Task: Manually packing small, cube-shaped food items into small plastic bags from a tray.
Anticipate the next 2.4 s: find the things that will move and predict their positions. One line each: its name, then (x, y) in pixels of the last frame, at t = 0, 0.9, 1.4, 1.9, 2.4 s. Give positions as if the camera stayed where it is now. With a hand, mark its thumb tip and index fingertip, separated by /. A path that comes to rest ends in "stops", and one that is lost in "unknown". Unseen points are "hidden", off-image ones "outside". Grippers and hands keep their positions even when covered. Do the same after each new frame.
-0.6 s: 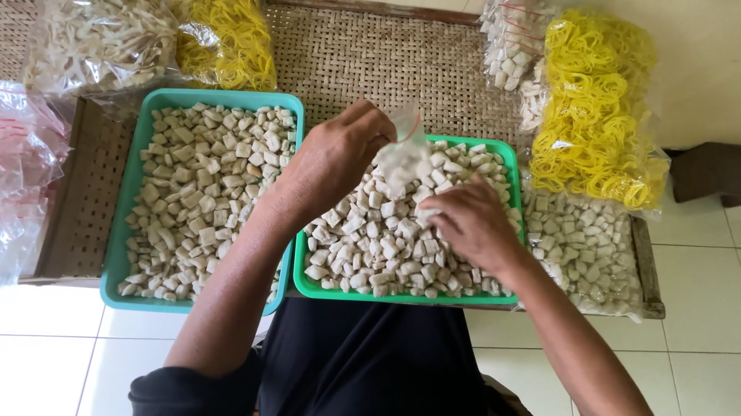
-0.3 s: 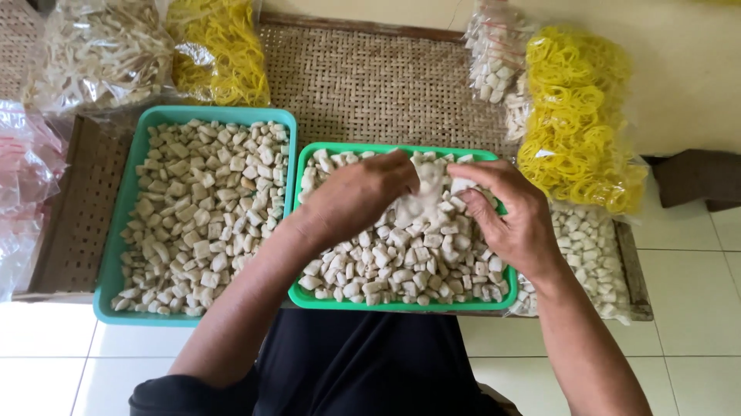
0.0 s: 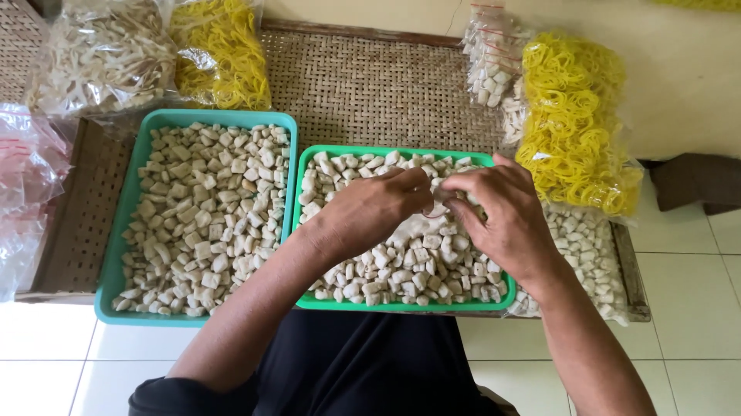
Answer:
small clear zip bag with red seal: (421, 220) (431, 234) (438, 239) (455, 238) (444, 251)
left hand: (417, 206)/(425, 207) (429, 218)/(435, 217) (434, 227)/(444, 226) (439, 278)/(425, 220) (416, 250)/(432, 245)
right hand: (448, 203)/(444, 182) (462, 228)/(450, 206) (455, 254)/(447, 235) (461, 253)/(457, 240) (451, 271)/(444, 266)

